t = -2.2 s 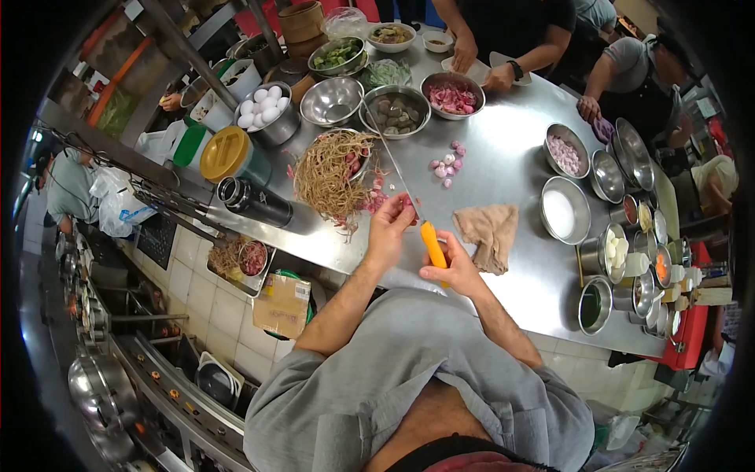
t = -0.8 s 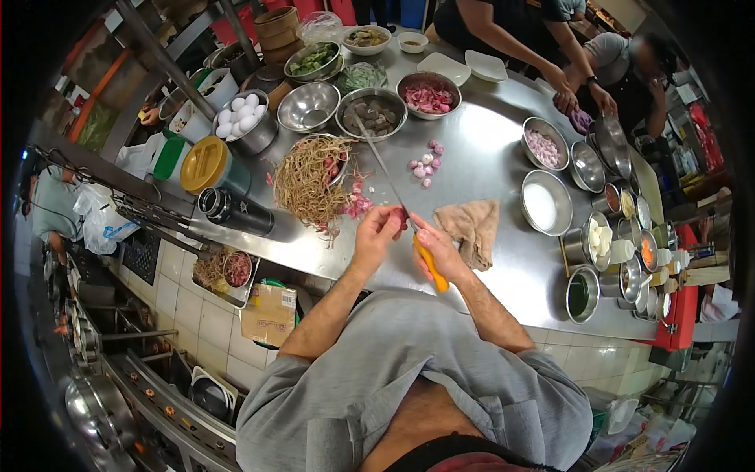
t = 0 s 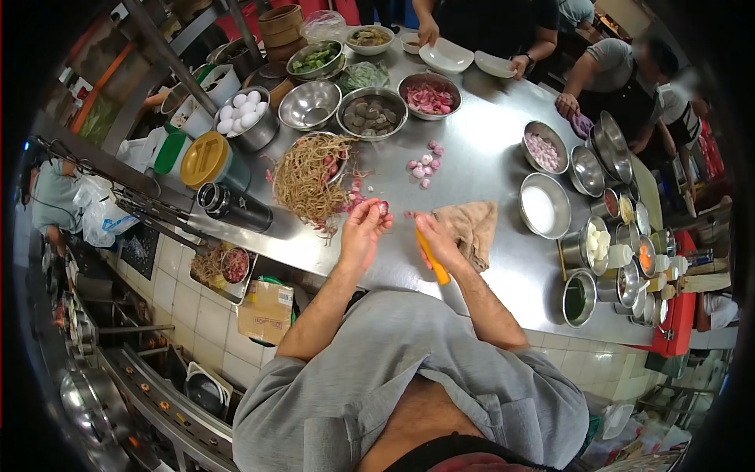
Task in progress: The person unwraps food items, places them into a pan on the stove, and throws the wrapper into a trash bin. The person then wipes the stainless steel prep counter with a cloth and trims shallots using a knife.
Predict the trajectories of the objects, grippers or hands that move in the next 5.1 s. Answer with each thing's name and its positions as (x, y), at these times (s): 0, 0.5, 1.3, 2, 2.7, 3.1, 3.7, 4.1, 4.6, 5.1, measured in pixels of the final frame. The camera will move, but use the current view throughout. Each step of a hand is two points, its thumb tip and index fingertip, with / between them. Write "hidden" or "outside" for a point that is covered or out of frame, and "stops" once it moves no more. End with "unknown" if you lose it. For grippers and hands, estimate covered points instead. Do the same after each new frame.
long knife with yellow handle: (410, 212) (417, 210) (370, 202) (406, 197) (378, 201) (372, 195) (396, 197) (412, 194) (378, 204) (389, 203)
left hand: (373, 204)/(379, 197) (378, 197)/(384, 190) (383, 211)/(376, 199) (386, 205)/(387, 196) (386, 207)/(383, 193) (387, 213)/(380, 198) stops
right hand: (417, 216)/(412, 211) (424, 218)/(420, 205) (395, 233)/(395, 204) (420, 211)/(399, 224) (401, 222)/(401, 199) (395, 227)/(398, 199) (406, 208)/(399, 200) (416, 206)/(410, 199) (398, 226)/(394, 205) (402, 222)/(391, 208)

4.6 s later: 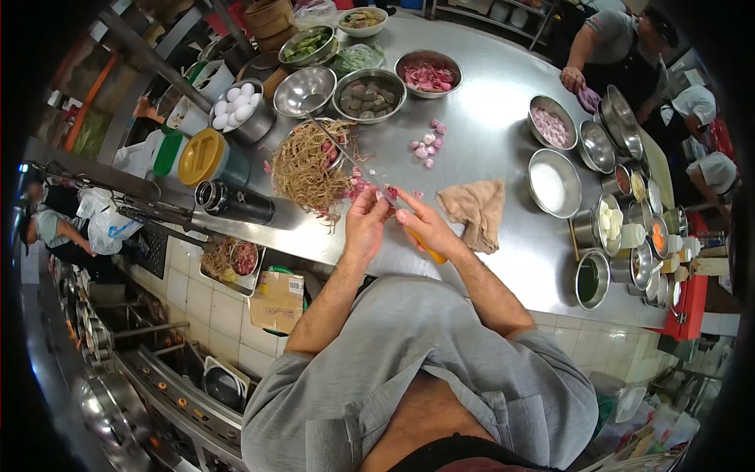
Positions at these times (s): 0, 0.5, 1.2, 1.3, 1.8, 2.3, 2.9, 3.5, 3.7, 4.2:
long knife with yellow handle: (377, 189) (389, 187) (385, 190) (403, 182) (394, 184) (402, 181) (386, 195) (388, 197) (405, 182) (393, 190)
left hand: (381, 195)/(380, 181) (382, 196)/(385, 185) (386, 194)/(390, 184) (386, 192)/(392, 181) (386, 197)/(388, 184) (387, 197)/(394, 186) (383, 199)/(383, 186) stops
right hand: (400, 210)/(395, 189) (403, 206)/(392, 192) (406, 209)/(397, 191) (414, 200)/(398, 195) (410, 201)/(398, 191) (412, 195)/(404, 186) (407, 212)/(404, 198) (406, 210)/(395, 192) (420, 193)/(404, 196) (410, 209)/(406, 187)

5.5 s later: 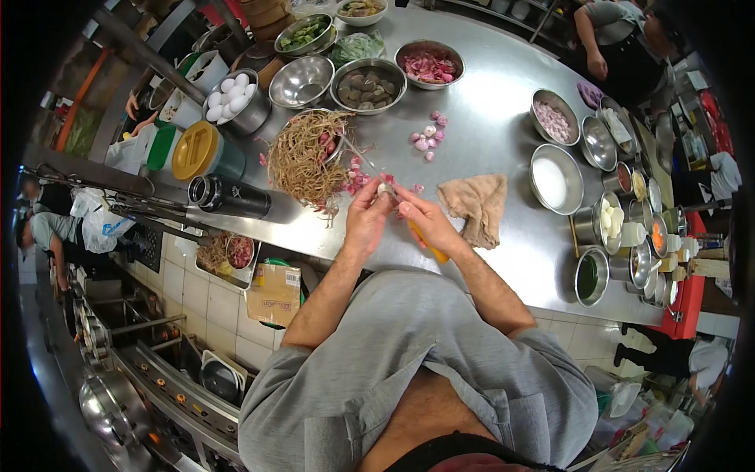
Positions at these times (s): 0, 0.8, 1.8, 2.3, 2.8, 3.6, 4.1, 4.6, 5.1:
long knife with yellow handle: (383, 184) (367, 189) (397, 186) (386, 189) (363, 182) (372, 185) (392, 201) (382, 187) (395, 188)
small shallot: (383, 189) hidden (376, 190) (381, 193) (381, 196) (380, 200) (389, 200) (385, 198) (364, 211)
left hand: (385, 190)/(385, 174) (386, 196)/(385, 181) (368, 190)/(374, 176) (381, 195)/(379, 183) (381, 199)/(373, 185) (380, 192)/(385, 181) (375, 199)/(378, 194) (377, 213)/(377, 204) (355, 216)/(356, 200)
right hand: (405, 201)/(393, 186) (397, 214)/(396, 184) (409, 196)/(405, 184) (401, 206)/(396, 183) (394, 214)/(390, 185) (395, 211)/(393, 183) (388, 215)/(386, 190) (390, 218)/(382, 201) (404, 203)/(398, 198)

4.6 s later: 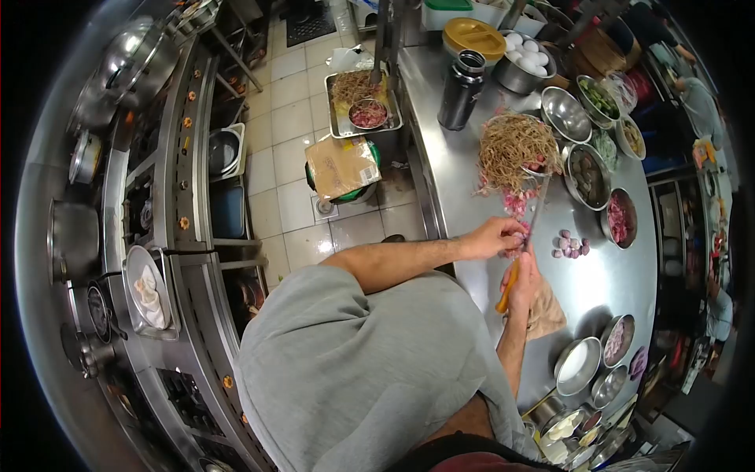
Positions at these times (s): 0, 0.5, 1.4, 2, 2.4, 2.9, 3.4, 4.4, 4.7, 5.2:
long knife with yellow handle: (531, 230) (531, 241) (511, 256) (506, 276) (506, 276) (506, 276) (506, 276) (510, 267) (523, 291) (522, 278)
small shallot: (520, 236) (503, 223) (572, 238) stops
empty steel mixing bowl: (609, 387) (609, 387) (609, 387) (609, 387) (611, 388) (610, 386) (638, 341) (582, 291) stops
left hand: (519, 238)/(524, 234) (512, 220)/(522, 215) (549, 257)/(572, 234) (575, 267)/(593, 246) (574, 272)/(598, 251) (485, 248)/(492, 231) (567, 224)/(577, 227) (542, 217)/(545, 217) (514, 209)/(526, 199) (540, 168)/(545, 164)
right hand: (523, 251)/(525, 236) (536, 257)/(529, 248) (496, 281)/(526, 278) (523, 328)/(542, 321) (612, 379)/(618, 380) (607, 378)/(607, 379) (616, 357)/(619, 360) (494, 297)/(516, 284) (509, 313)/(528, 305) (510, 303)/(529, 292)

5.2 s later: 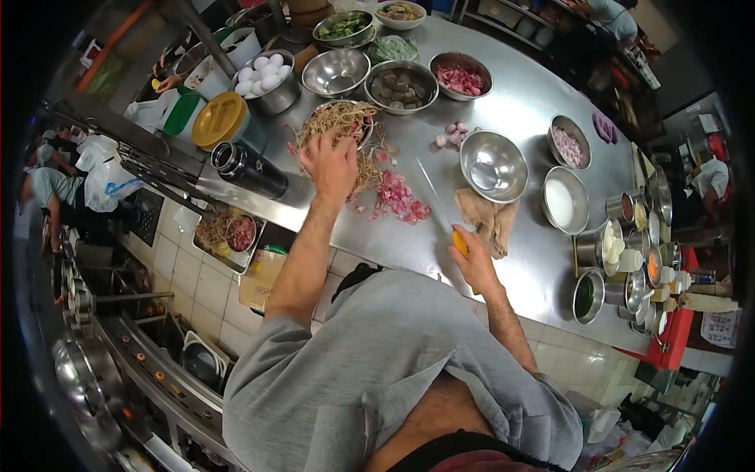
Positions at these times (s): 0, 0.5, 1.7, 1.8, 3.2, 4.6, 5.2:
long knife with yellow handle: (445, 216) (433, 226) (441, 212) (442, 211) (431, 188) (452, 181) (447, 181)
small red shallot: hidden hidden (373, 142) (371, 146) (406, 184) (425, 215) (428, 212)
bunch of shallots with dry stalks: (339, 142) (347, 163) (352, 176) (353, 176) (354, 163) stops
small steel bowl of unpeeled shallots: (343, 127) (354, 134) (366, 146) stops
left hand: (353, 145)/(352, 137) (350, 125)/(343, 111) (376, 147)/(373, 131) (376, 157)/(375, 137) (410, 190)/(406, 174) (424, 223)/(425, 213) (435, 228)/(421, 230)
right hand: (455, 247)/(458, 223) (445, 255)/(447, 233) (452, 251)/(456, 228) (454, 251)/(458, 227) (451, 206)/(433, 190) (429, 212)/(439, 188) (432, 209)/(437, 186)

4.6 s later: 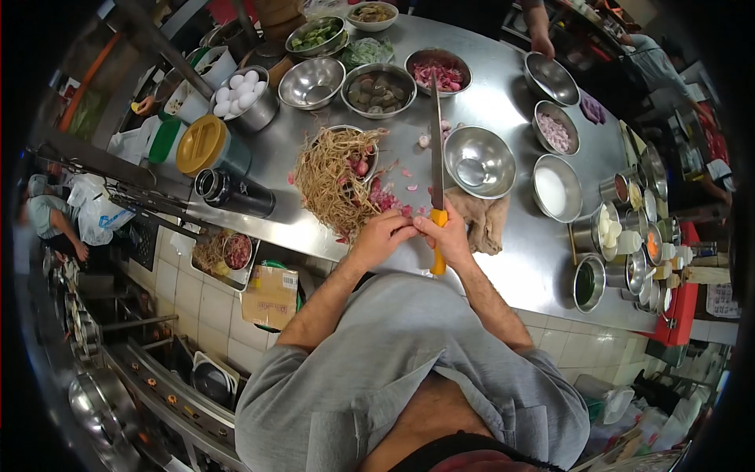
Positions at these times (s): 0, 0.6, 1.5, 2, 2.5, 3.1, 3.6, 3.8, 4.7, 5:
long knife with yellow handle: (438, 183) (434, 183) (443, 172) (439, 181) (407, 189) (402, 190) (408, 189) (408, 193) (416, 191) (412, 188)
small red shallot: (412, 221) (415, 217) (420, 212) (407, 208) (409, 207) (414, 203) (411, 207) (412, 209) (406, 205) (405, 205)
left hand: (412, 229)/(412, 218) (424, 233)/(409, 237) (423, 226)/(422, 196) (411, 214)/(403, 195) (407, 208)/(408, 193) (414, 208)/(413, 191) (414, 212)/(410, 196) (415, 213)/(413, 201) (403, 199)/(411, 195) (399, 201)/(407, 194)
right hand: (415, 218)/(424, 192) (418, 215)/(422, 190) (427, 210)/(440, 184) (447, 226)/(444, 193) (429, 230)/(428, 200) (426, 229)/(424, 200) (428, 224)/(420, 201) (427, 225)/(421, 202) (434, 212)/(419, 204) (430, 209)/(416, 202)

